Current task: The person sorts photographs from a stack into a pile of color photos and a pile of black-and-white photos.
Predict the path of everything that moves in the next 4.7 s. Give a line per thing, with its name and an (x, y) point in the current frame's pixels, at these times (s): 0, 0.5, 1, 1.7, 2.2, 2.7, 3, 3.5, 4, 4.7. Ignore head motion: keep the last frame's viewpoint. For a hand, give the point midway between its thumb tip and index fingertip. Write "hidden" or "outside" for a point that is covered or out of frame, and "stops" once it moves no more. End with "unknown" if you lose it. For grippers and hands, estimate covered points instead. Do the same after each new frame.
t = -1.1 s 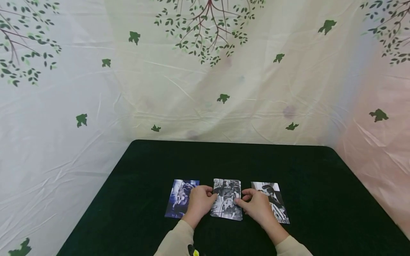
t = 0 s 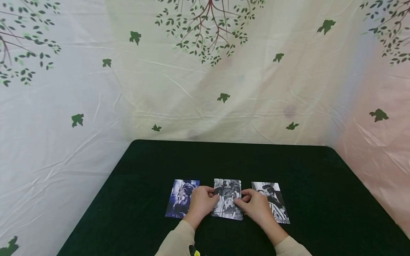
black-and-white crowd photo: (227, 198) (227, 197) (227, 197) (229, 196) (232, 194) (244, 194) (255, 195) (271, 198) (273, 200) (271, 202)
left hand: (217, 193) (218, 192) (217, 191) (217, 190) (220, 188) (231, 189) (243, 189) (257, 193) (260, 193) (258, 196)
right hand: (238, 196) (238, 195) (239, 194) (242, 192) (246, 189) (258, 188) (269, 190) (283, 193) (285, 195) (282, 197)

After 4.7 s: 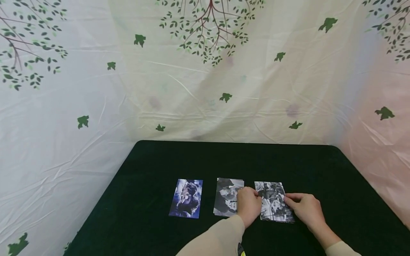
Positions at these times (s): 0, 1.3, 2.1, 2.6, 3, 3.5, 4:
left hand: (260, 196) (259, 196) (237, 171) (218, 179) (220, 188) (220, 193) (220, 193)
right hand: (285, 197) (284, 199) (273, 191) (245, 194) (243, 197) stops

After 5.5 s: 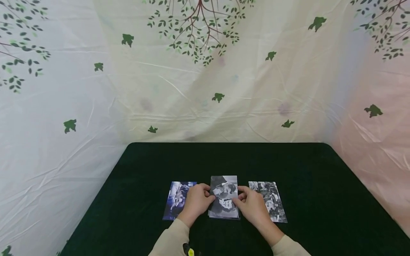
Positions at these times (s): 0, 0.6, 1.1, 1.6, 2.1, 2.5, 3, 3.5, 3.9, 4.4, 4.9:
black-and-white close-up portrait photo: (224, 196) (224, 195) (226, 195) (233, 194) (263, 197) (267, 200) stops
left hand: (213, 192) (213, 189) (214, 187) (220, 186) (249, 190) (254, 194) stops
right hand: (235, 193) (237, 190) (240, 189) (247, 187) (275, 191) (280, 193) (279, 193) (280, 195) stops

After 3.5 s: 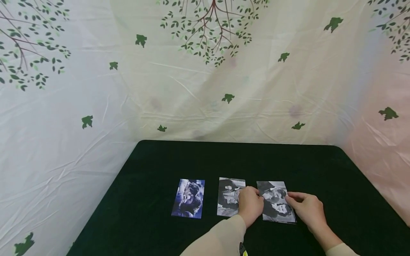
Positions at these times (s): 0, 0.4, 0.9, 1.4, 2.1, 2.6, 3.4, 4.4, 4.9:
left hand: (262, 195) (262, 195) (263, 195) (263, 196) (263, 197) (242, 184) (221, 189) (222, 194) (222, 194)
right hand: (288, 196) (288, 197) (288, 198) (287, 198) (288, 198) (280, 192) (244, 196) stops

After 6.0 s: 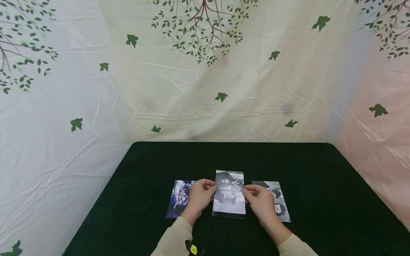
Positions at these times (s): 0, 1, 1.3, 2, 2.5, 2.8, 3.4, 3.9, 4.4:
black-and-white photo of people in striped shirts: (229, 192) (248, 190) (261, 192) (271, 197) stops
left hand: (216, 186) (235, 183) (247, 184) (257, 191) (257, 194) (257, 194) (257, 194) (257, 194) (249, 184)
right hand: (244, 188) (263, 187) (275, 188) (285, 193) (282, 195) (283, 197) (282, 198) (282, 198) (286, 193)

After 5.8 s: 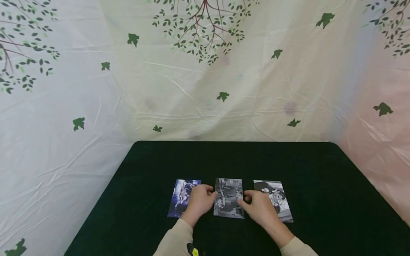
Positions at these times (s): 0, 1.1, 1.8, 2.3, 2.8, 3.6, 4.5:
dark gray black-and-white scene photo: (229, 198) (228, 198) (228, 197) (229, 193) (232, 191) (237, 189) (265, 193)
left hand: (216, 190) (219, 192) (217, 191) (216, 187) (218, 185) (223, 183) (251, 185)
right hand: (241, 197) (240, 198) (241, 196) (244, 190) (247, 187) (251, 185) (279, 189)

